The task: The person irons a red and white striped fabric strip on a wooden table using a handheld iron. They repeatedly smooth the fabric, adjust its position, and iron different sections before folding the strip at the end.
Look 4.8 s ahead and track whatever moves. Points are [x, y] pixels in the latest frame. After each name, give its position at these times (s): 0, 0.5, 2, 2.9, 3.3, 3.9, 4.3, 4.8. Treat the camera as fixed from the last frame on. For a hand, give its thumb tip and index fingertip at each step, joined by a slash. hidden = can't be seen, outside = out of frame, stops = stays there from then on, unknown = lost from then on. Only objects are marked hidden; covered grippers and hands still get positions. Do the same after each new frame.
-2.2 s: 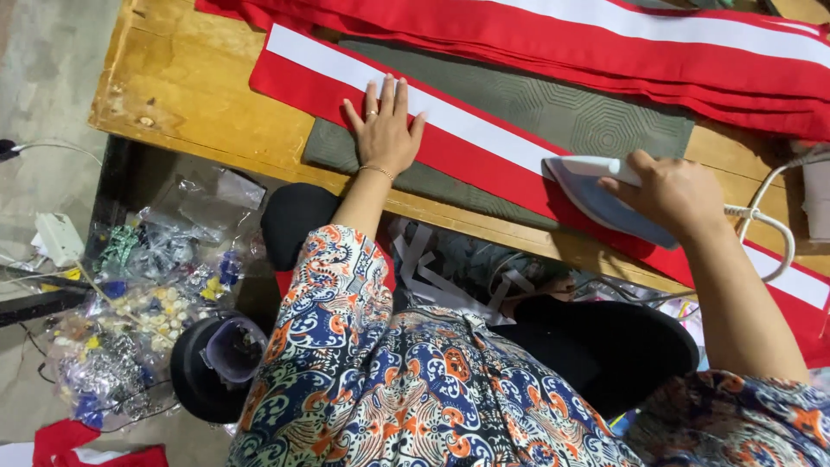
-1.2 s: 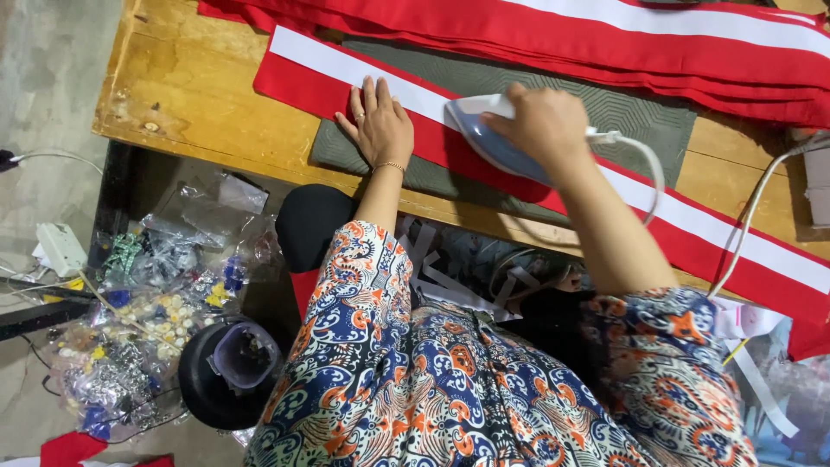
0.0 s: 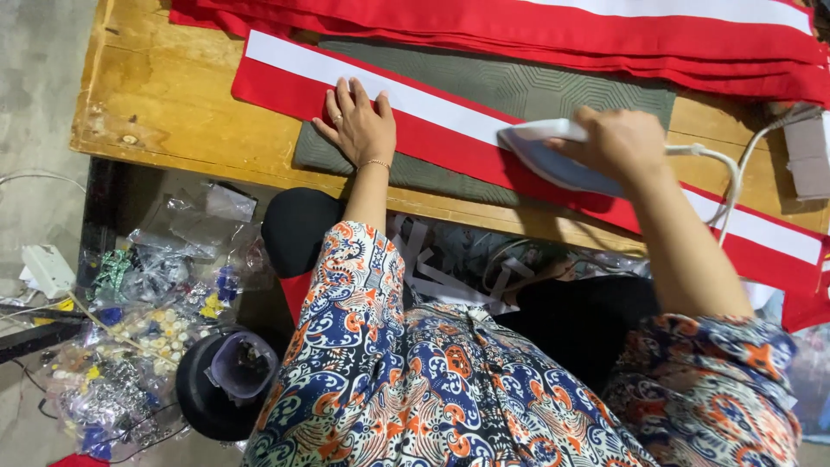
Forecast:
blue and white iron: [571, 154] [451, 109] [434, 120] [462, 123] [621, 186] [407, 113] [474, 137] [636, 191]
left hand: [382, 93]/[354, 79] [363, 100]/[343, 78] [353, 109]/[350, 87] [344, 104]/[339, 86] [361, 102]/[350, 93] [337, 111]/[326, 90] [356, 107]/[347, 93] [358, 108]/[352, 93]
right hand: [550, 143]/[589, 131] [419, 95]/[450, 74] [406, 113]/[438, 87] [431, 110]/[466, 93] [610, 177]/[651, 160] [373, 101]/[404, 79] [446, 129]/[481, 108] [627, 181]/[670, 166]

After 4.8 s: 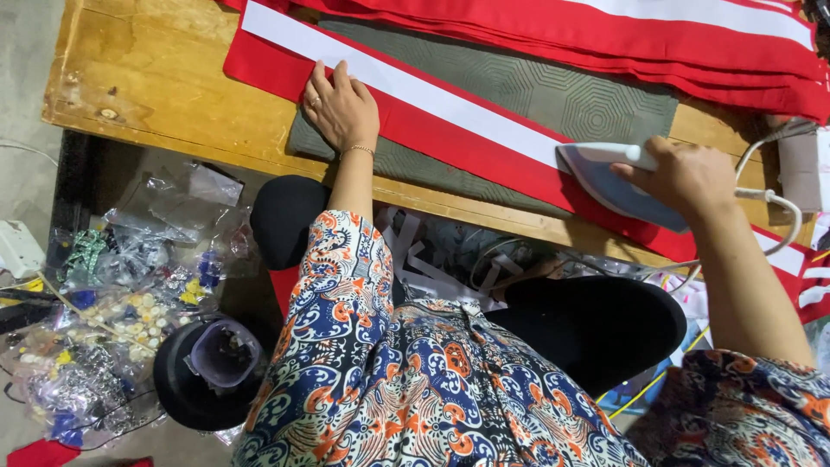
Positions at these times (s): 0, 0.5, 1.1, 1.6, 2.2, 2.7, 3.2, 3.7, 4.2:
blue and white iron: [626, 182] [429, 94] [570, 161] [567, 152] [421, 87] [422, 83] [422, 73] [578, 162] [580, 160]
right hand: [618, 171]/[661, 158] [399, 81]/[437, 60] [555, 153]/[593, 139] [546, 142]/[590, 129] [397, 74]/[429, 46] [392, 61]/[433, 45] [393, 49]/[431, 32] [564, 153]/[607, 142] [567, 152]/[610, 138]

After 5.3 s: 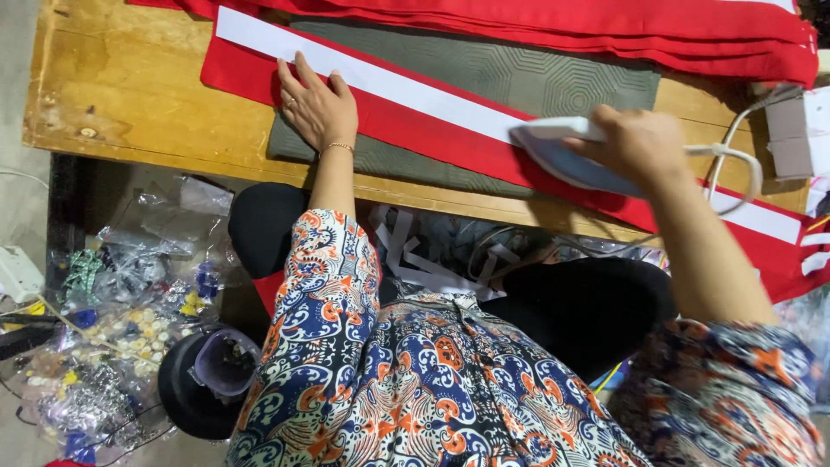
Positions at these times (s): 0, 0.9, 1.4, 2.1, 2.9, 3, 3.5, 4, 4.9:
blue and white iron: [581, 153] [390, 87] [497, 128] [539, 141] [461, 117] [514, 138] [579, 157] [385, 86] [624, 171]
left hand: [330, 71]/[296, 53] [314, 76]/[287, 55] [319, 75]/[293, 55] [319, 77]/[297, 58] [314, 80]/[293, 56] [314, 80]/[295, 57] [311, 79]/[296, 59] [311, 83]/[295, 58] [340, 78]/[321, 59]
right hand: [566, 143]/[607, 131] [365, 80]/[399, 52] [476, 119]/[515, 100] [518, 130]/[561, 118] [439, 107]/[475, 84] [492, 128]/[531, 110] [564, 145]/[605, 128] [355, 73]/[387, 44] [616, 164]/[656, 149]

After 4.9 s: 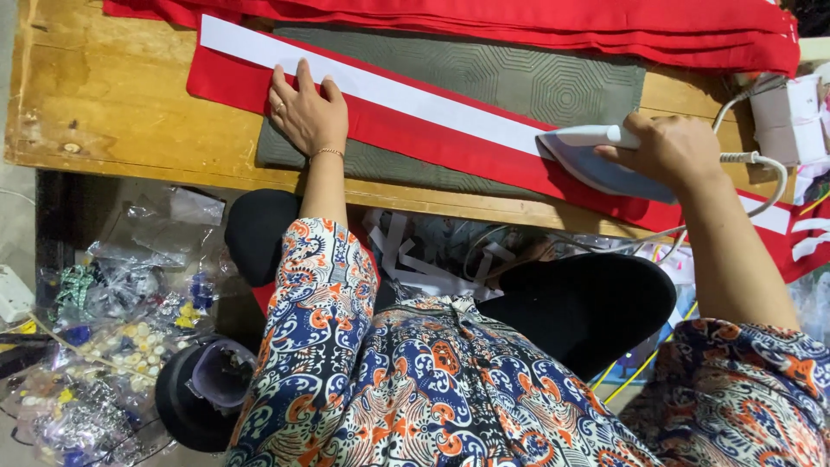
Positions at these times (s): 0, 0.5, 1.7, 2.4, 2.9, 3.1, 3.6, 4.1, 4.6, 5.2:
blue and white iron: [610, 160] [426, 108] [633, 77] [692, 87] [697, 82] stops
red and white fabric strip: [486, 143] [486, 143] [486, 143] [486, 143] [486, 143] [486, 143] [496, 150] [549, 159] [570, 168] [578, 154]
left hand: [324, 79]/[304, 60] [296, 87]/[270, 62] [364, 93]/[331, 75] [364, 94]/[338, 80] [368, 95]/[343, 82] [368, 93]/[342, 77] [370, 93]/[344, 78] [382, 96]/[360, 67] [360, 101]/[330, 72] [371, 104]/[353, 75]
right hand: [601, 153]/[641, 137] [396, 100]/[432, 75] [661, 52]/[674, 64] [680, 106]/[724, 85] [676, 125]/[716, 128] [623, 80]/[632, 84] [555, 125]/[540, 114] [607, 129]/[600, 132] [526, 138]/[532, 108] [570, 121]/[568, 112]

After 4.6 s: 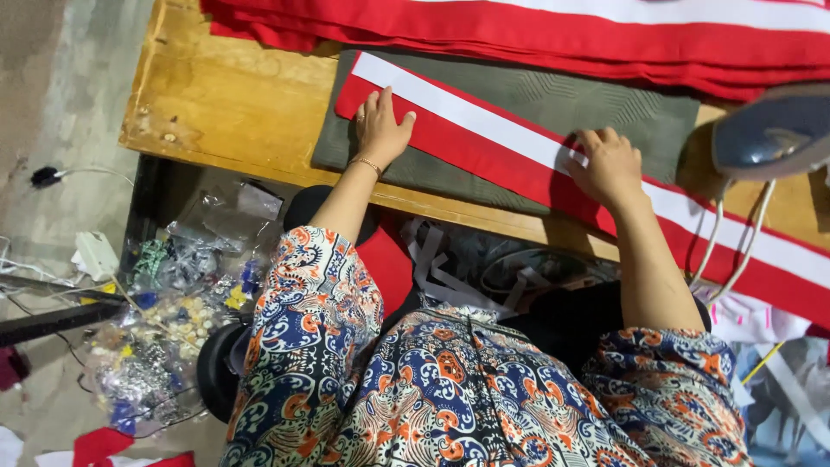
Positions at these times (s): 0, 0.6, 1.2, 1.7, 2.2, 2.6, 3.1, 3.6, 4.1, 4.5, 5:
blue and white iron: [776, 134] [776, 134] [776, 134] [776, 134] [776, 134] [776, 134] [776, 134] [798, 101] [784, 66] [527, 110] [506, 101]
red and white fabric strip: [620, 202] [628, 187] [598, 169] [595, 175] [622, 194] [612, 185] stops
left hand: [413, 117]/[389, 89] [422, 121]/[410, 94] [419, 122]/[409, 90] [416, 115]/[404, 81] [427, 109]/[416, 77] [432, 116]/[421, 75] [430, 109]/[416, 76] [434, 114]/[425, 77] [438, 118]/[429, 80] [432, 116]/[422, 77] [424, 113]/[413, 82]
right hand: [571, 165]/[580, 136] [621, 153]/[621, 144] [419, 79]/[421, 35] [418, 84]/[415, 65] [462, 137]/[501, 105] [477, 149]/[503, 115] [606, 147]/[655, 121] [785, 118]/[824, 113] [817, 27]/[807, 59] [517, 92]/[550, 84] [486, 85]/[514, 69]

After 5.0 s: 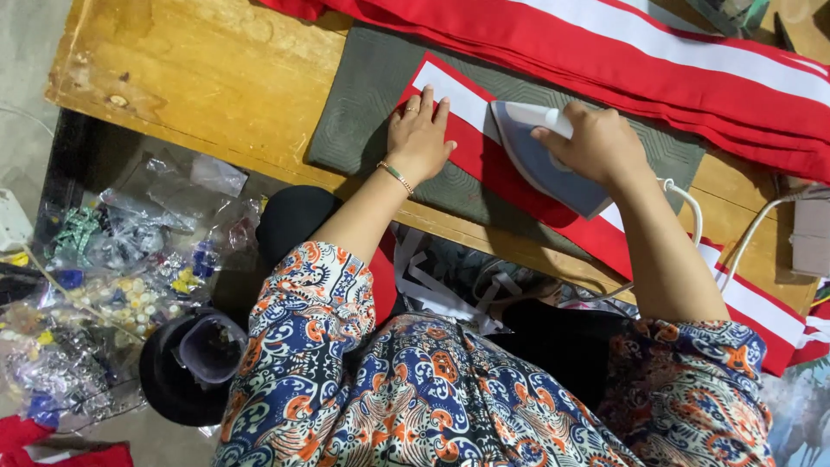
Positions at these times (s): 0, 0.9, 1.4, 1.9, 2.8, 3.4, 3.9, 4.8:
blue and white iron: [551, 153] [473, 113] [545, 157] [448, 89] [518, 153] [508, 149] [587, 200] [510, 133]
left hand: [454, 144]/[444, 104] [421, 126]/[402, 108] [409, 113]/[407, 97] [387, 114]/[398, 126] [416, 102]/[415, 88] [407, 103]/[415, 97] [417, 127]/[408, 101] [420, 122]/[406, 122]
right hand: [538, 136]/[566, 121] [454, 93]/[484, 73] [531, 139]/[565, 123] [430, 70]/[457, 41] [507, 133]/[539, 114] [490, 129]/[530, 110] [578, 185]/[617, 169] [497, 115]/[531, 93]

